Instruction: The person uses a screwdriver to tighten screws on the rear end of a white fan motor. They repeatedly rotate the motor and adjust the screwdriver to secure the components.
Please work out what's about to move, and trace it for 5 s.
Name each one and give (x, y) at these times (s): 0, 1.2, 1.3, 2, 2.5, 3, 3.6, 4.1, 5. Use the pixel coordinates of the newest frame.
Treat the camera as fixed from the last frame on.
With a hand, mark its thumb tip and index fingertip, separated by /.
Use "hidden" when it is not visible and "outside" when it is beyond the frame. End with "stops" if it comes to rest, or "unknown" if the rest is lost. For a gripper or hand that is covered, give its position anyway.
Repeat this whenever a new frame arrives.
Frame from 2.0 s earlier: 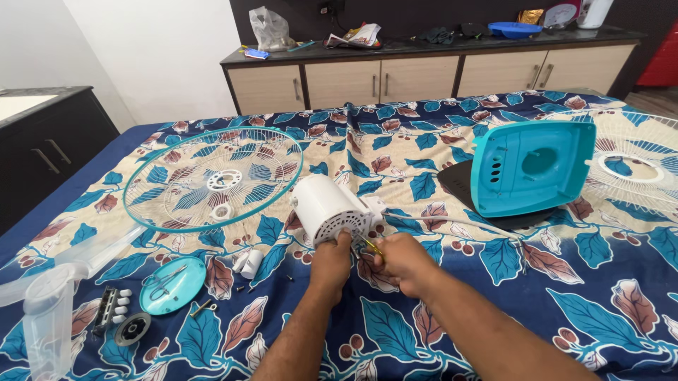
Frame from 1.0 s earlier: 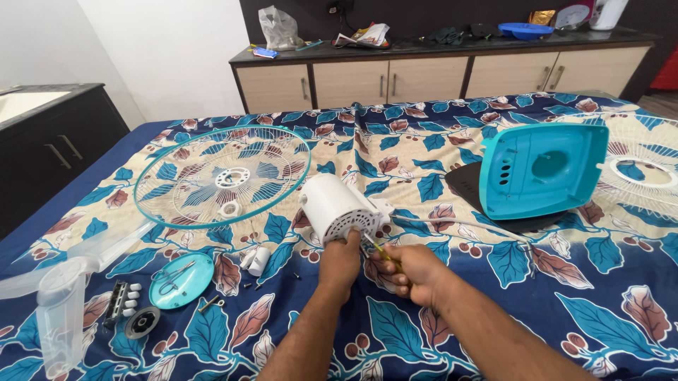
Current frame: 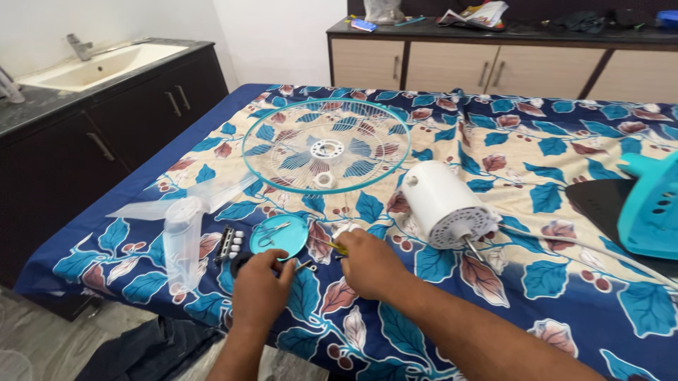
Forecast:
white fan motor: (446, 207) (446, 207) (446, 207) (446, 207) (451, 206) (459, 218) (454, 221) (460, 221) (502, 262)
yellow-handled screwdriver: (337, 248) (330, 259) (340, 262) stops
left hand: (292, 261)/(285, 256) (310, 266)/(303, 258) (310, 264)/(303, 258) (356, 232)/(343, 227) (497, 235)/(503, 254) (491, 218)/(499, 235) (500, 236)/(476, 229) (504, 249)/(488, 229) (577, 285)/(566, 269)
right hand: (345, 261)/(339, 246) (352, 262)/(349, 259) (356, 260)/(349, 253) (558, 250)/(563, 254) (561, 257)/(559, 259) (565, 258)/(555, 262) (540, 264)/(539, 265) (539, 260)/(540, 262) (607, 242)/(584, 246)

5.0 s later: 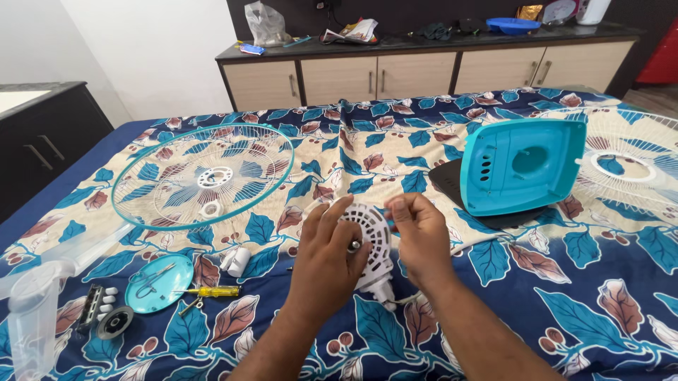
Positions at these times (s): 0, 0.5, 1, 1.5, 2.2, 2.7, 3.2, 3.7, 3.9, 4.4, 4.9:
small metal screw: hidden hidden hidden hidden hidden (405, 233) (371, 230) stops
left hand: (369, 244)/(355, 233) (368, 247)/(355, 225) (378, 255)/(362, 205) (366, 245)/(360, 206) (364, 245)/(358, 209) (365, 243)/(358, 206) (367, 243)/(360, 207) (367, 249)/(344, 209) stops
right hand: (395, 199)/(386, 207) (383, 220)/(380, 225) (380, 218)/(370, 220) (381, 212)/(369, 216) (403, 225)/(395, 216) (415, 235)/(400, 229) (376, 235)/(375, 225) (370, 238)/(370, 229) stops

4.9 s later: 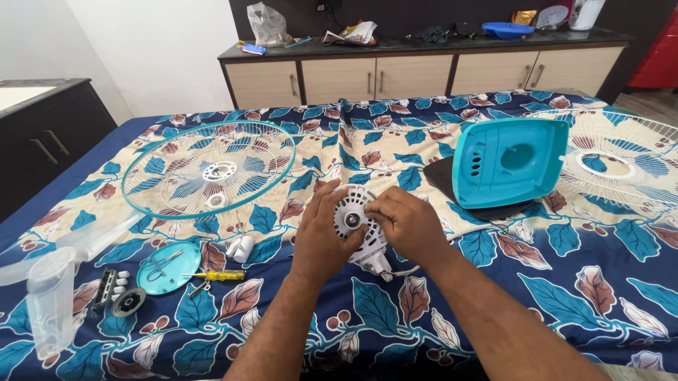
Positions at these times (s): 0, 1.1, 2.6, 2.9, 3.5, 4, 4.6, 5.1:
white fan motor: (355, 218) (355, 220) (354, 214) (353, 212) (355, 211) (364, 215) stops
yellow-handled screwdriver: (219, 275) (219, 275) (219, 275) (219, 275) (253, 200) (370, 209) (431, 226) (440, 209)
left hand: (364, 230)/(345, 190) (366, 230)/(339, 182) (342, 230)/(330, 168) (216, 236)/(218, 221) (246, 210)/(250, 212) (372, 210)/(375, 200) (353, 219)/(372, 181) (378, 255)/(368, 189)
right hand: (368, 216)/(367, 208) (372, 218)/(378, 211) (350, 260)/(378, 181) (348, 257)/(377, 179) (347, 258)/(378, 179) (359, 257)/(377, 189) (445, 190)/(439, 201) (425, 220)/(415, 213)

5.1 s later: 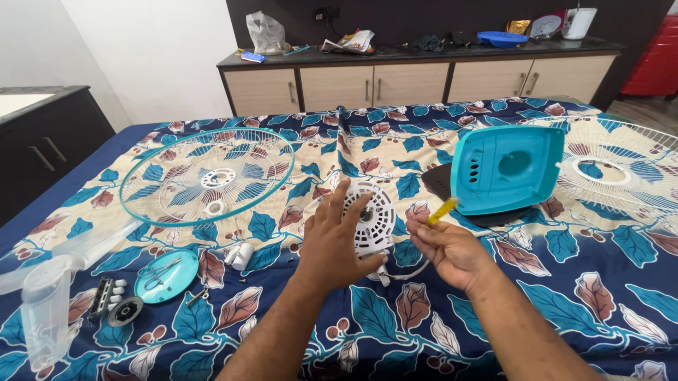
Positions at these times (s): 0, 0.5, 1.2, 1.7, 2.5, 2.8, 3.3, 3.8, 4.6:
yellow-handled screwdriver: (439, 214) (446, 195) (423, 179) (407, 183) (396, 196) stops
left hand: (378, 261)/(367, 195) (376, 272)/(352, 183) (377, 275)/(353, 187) (377, 275)/(352, 186) (368, 272)/(352, 180) stops
right hand: (424, 225)/(414, 218) (434, 202)/(430, 218) (416, 187)/(448, 150) (397, 190)/(419, 164) (389, 195)/(400, 179) (400, 190)/(405, 174) (404, 185)/(410, 172) (400, 184)/(418, 174) (404, 189)/(404, 171)

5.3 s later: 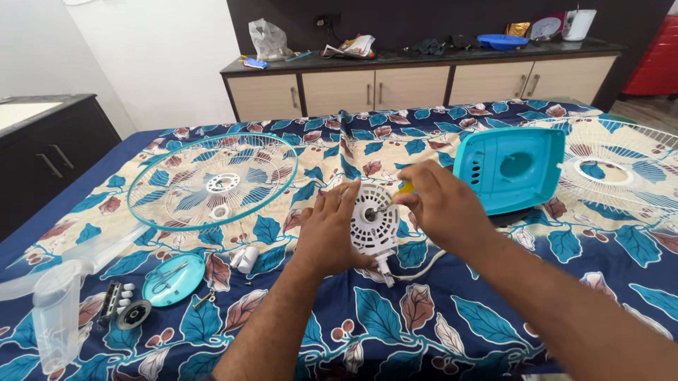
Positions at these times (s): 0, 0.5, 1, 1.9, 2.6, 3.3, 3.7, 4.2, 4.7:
yellow-handled screwdriver: (403, 192) (400, 202) (387, 195) (397, 192) (404, 192) (394, 192) (388, 196) (401, 185) (402, 186)
right hand: (397, 202)/(405, 179) (406, 202)/(433, 199) (386, 203)/(381, 189) (396, 185)/(402, 166) (404, 187)/(415, 167) (392, 189)/(400, 171) (386, 202)/(392, 183) (396, 178)/(411, 157) (402, 176)/(413, 165)

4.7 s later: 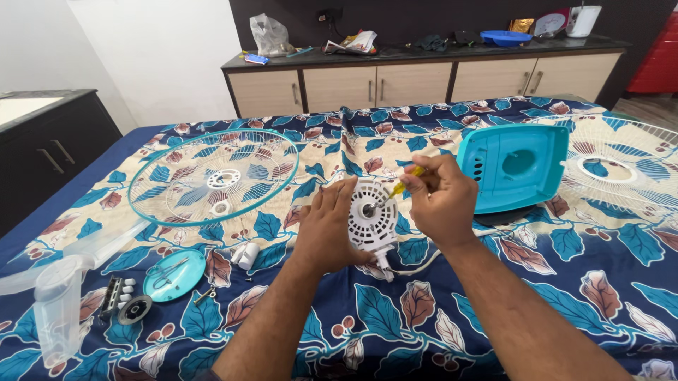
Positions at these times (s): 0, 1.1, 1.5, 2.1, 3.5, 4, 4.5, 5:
white fan motor: (368, 214) (361, 218) (343, 215) (333, 212) (333, 212) (333, 212) (333, 212) (351, 210)
yellow-handled screwdriver: (404, 183) (411, 190) hidden hidden hidden (272, 258) hidden hidden
left hand: (368, 264)/(351, 179) (366, 264)/(337, 184) (361, 258)/(296, 202) (275, 258)/(268, 236) (189, 282)/(179, 279) (253, 255)/(272, 257) (263, 241)/(274, 250) (308, 226)/(310, 219)
right hand: (403, 174)/(414, 162) (408, 184)/(426, 171) (375, 263)/(379, 234) (291, 263)/(302, 255) (226, 285)/(234, 281) (260, 258)/(259, 253) (311, 273)/(301, 240) (359, 228)/(353, 223)

